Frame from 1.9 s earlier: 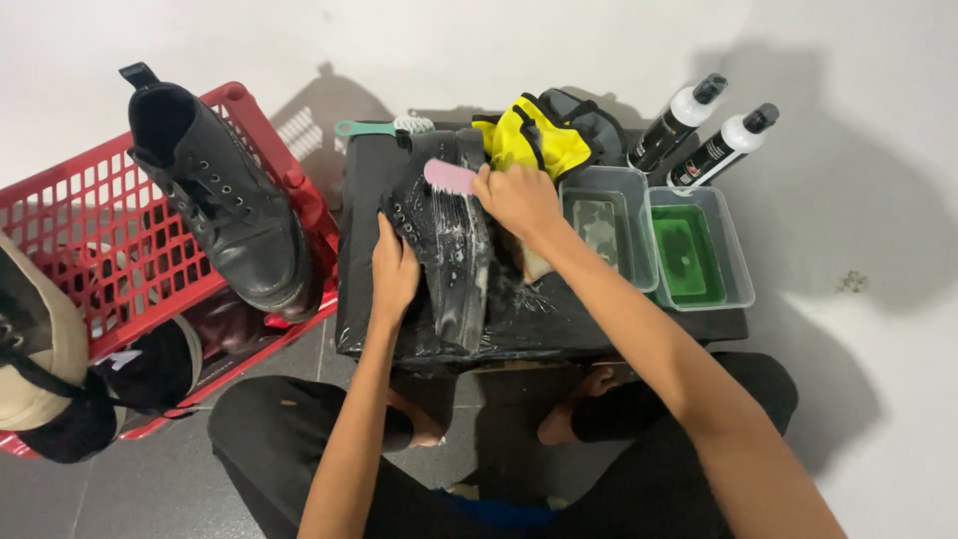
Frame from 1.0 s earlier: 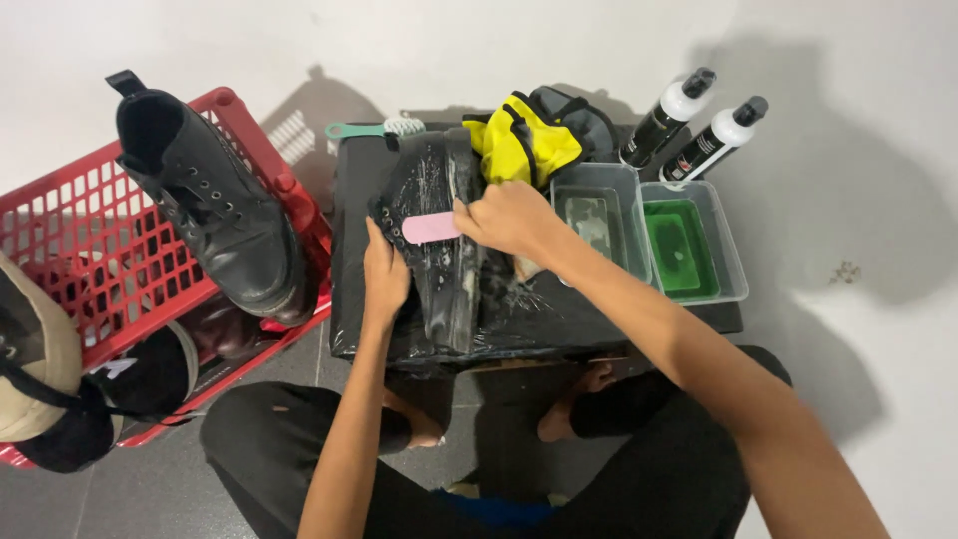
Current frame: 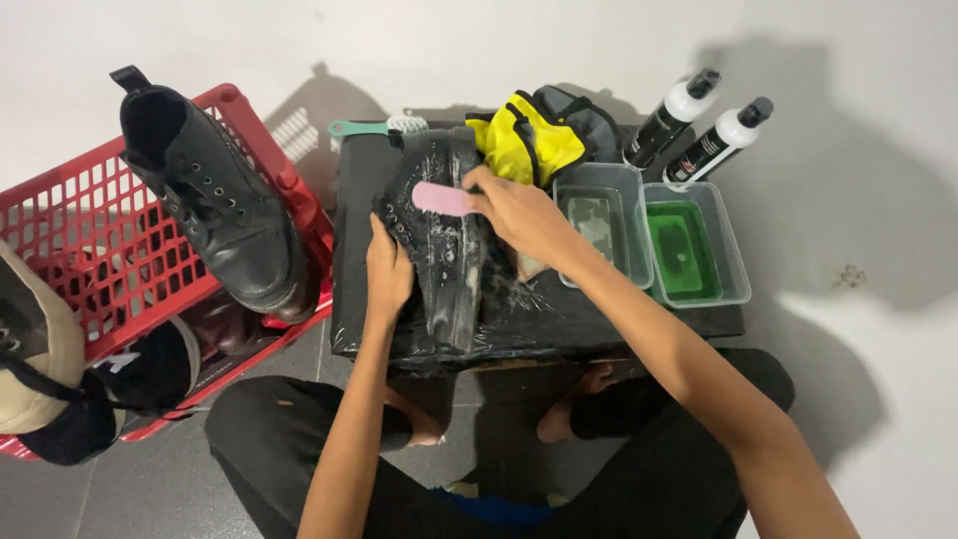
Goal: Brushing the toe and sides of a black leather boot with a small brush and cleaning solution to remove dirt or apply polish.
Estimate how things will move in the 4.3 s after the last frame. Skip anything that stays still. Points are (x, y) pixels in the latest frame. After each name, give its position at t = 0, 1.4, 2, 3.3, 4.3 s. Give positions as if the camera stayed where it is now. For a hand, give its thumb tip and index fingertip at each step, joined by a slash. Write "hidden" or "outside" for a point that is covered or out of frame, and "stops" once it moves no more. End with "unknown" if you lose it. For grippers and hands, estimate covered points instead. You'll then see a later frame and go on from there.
small pink scrub brush: (448, 199) (437, 222) (433, 221) (444, 221) (445, 197)
right hand: (467, 202)/(469, 191) (459, 231)/(444, 233) (454, 227)/(434, 227) (461, 232)/(450, 227) (454, 206)/(443, 195)

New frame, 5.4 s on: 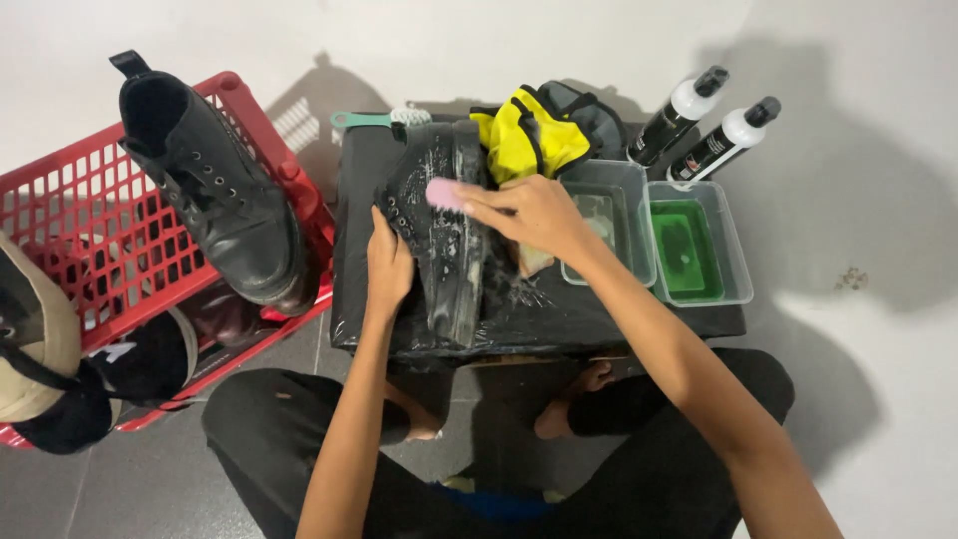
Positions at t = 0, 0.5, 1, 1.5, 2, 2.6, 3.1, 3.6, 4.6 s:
small pink scrub brush: (455, 198) (441, 210) (433, 205) (435, 203) (426, 197) (425, 241) (429, 244) (430, 236) (441, 186)
right hand: (468, 207)/(457, 200) (454, 219)/(448, 217) (445, 213)/(444, 213) (443, 216)/(442, 211) (428, 212)/(446, 214) (434, 245)/(441, 235) (442, 251)/(439, 239) (445, 242)/(437, 236) (454, 196)/(447, 188)

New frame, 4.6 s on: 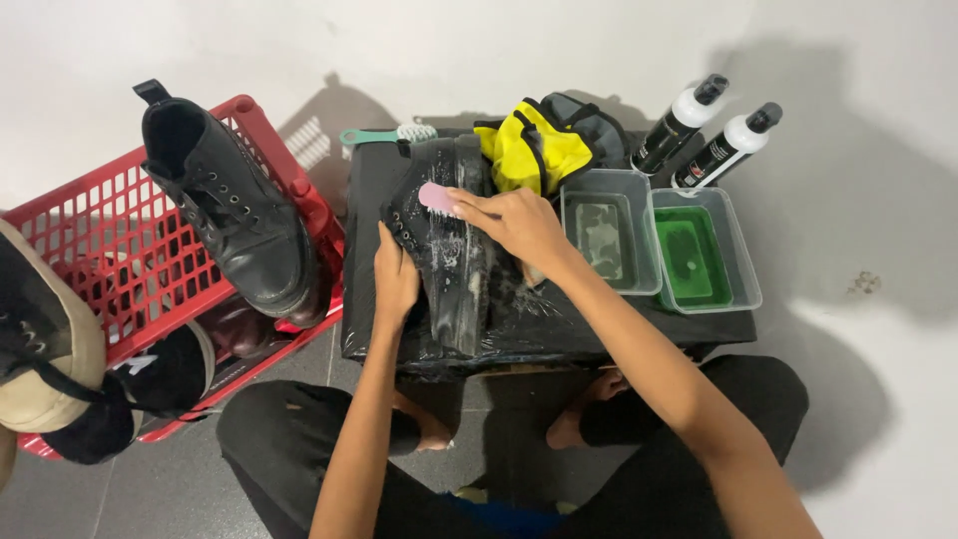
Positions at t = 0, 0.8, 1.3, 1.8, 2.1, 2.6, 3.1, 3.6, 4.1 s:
small pink scrub brush: (446, 201) (444, 194) (452, 192) (453, 229) (447, 203) (454, 198) (450, 244) (446, 241) (447, 236)
right hand: (458, 211)/(452, 202) (454, 206)/(453, 198) (463, 205)/(458, 191) (463, 238)/(453, 231) (451, 204)/(453, 218) (464, 212)/(463, 200) (469, 249)/(453, 239) (460, 247)/(447, 238) (465, 246)/(461, 233)

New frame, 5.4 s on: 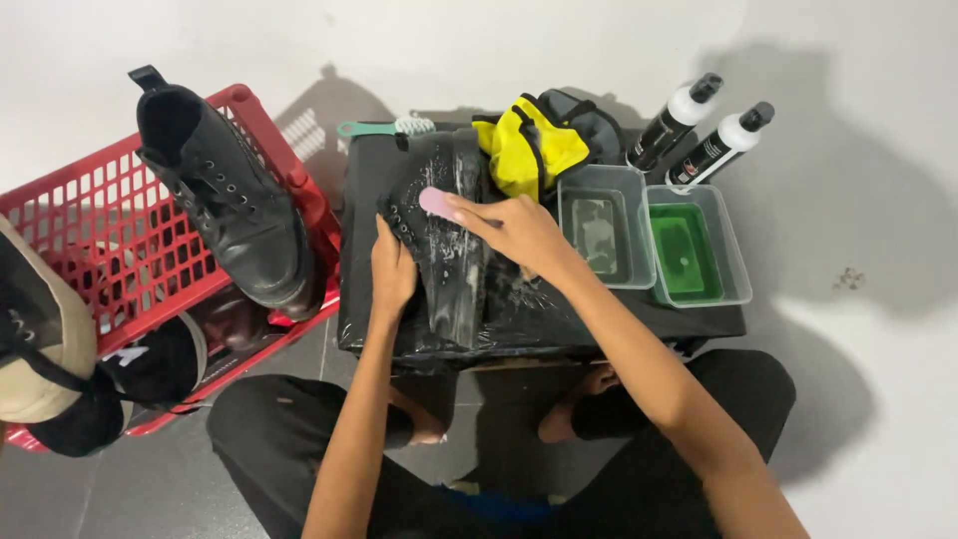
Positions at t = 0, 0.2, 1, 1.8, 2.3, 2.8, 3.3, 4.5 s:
small pink scrub brush: (448, 207) (451, 220) (453, 225) (454, 185) (460, 210) (460, 180) (471, 186) (474, 210)
right hand: (460, 216)/(449, 205) (468, 229)/(454, 218) (480, 269)/(461, 203) (457, 199)/(460, 193) (469, 222)/(460, 212) (465, 194)/(459, 181) (482, 207)/(471, 174) (477, 214)/(525, 235)

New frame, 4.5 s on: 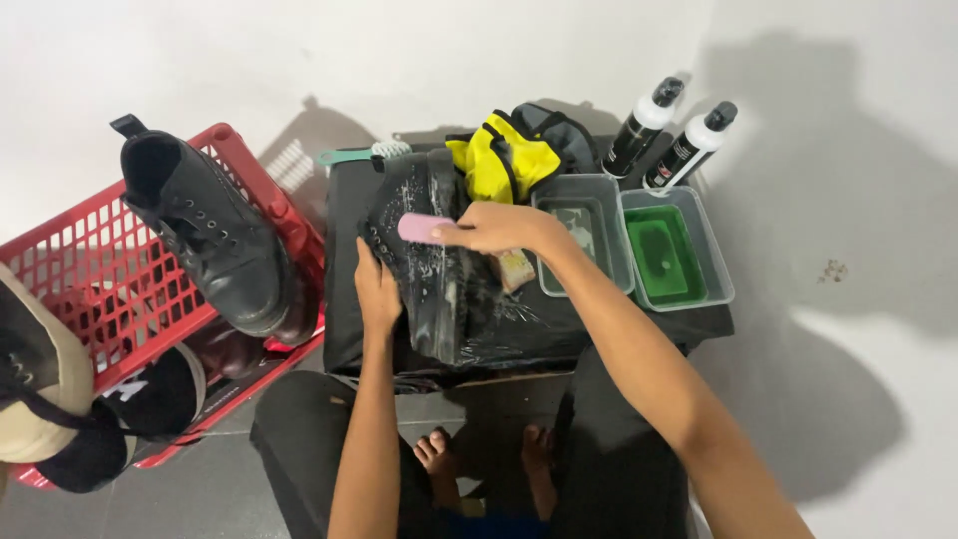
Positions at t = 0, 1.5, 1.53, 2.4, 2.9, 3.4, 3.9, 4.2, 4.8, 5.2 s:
small pink scrub brush: (431, 229) (426, 224) (427, 235) (441, 198) (442, 212) (433, 228) (441, 247) (435, 194) (433, 204) (422, 269)
right hand: (435, 233)/(484, 250) (421, 223)/(468, 247) (425, 230)/(473, 254) (441, 201)/(470, 222) (445, 216)/(472, 241) (437, 221)/(471, 250) (445, 240)/(486, 265) (429, 197)/(466, 218) (426, 207)/(471, 226) (420, 270)/(465, 280)

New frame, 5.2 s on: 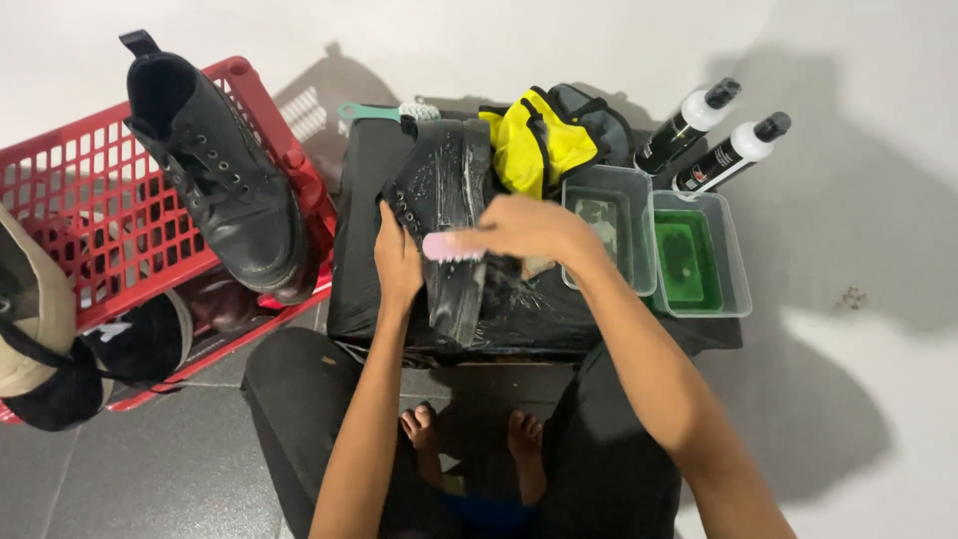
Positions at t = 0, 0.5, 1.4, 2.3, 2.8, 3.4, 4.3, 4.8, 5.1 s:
small pink scrub brush: (455, 244) (455, 178) (461, 175) (454, 201) (449, 214) (459, 212) (459, 172) (463, 164) (452, 217)
right hand: (454, 245)/(497, 261) (475, 157)/(491, 192) (475, 183)/(501, 205) (465, 203)/(495, 226) (464, 209)/(498, 241) (474, 214)/(514, 236) (463, 174)/(509, 200) (464, 177)/(502, 202) (454, 223)/(515, 242)

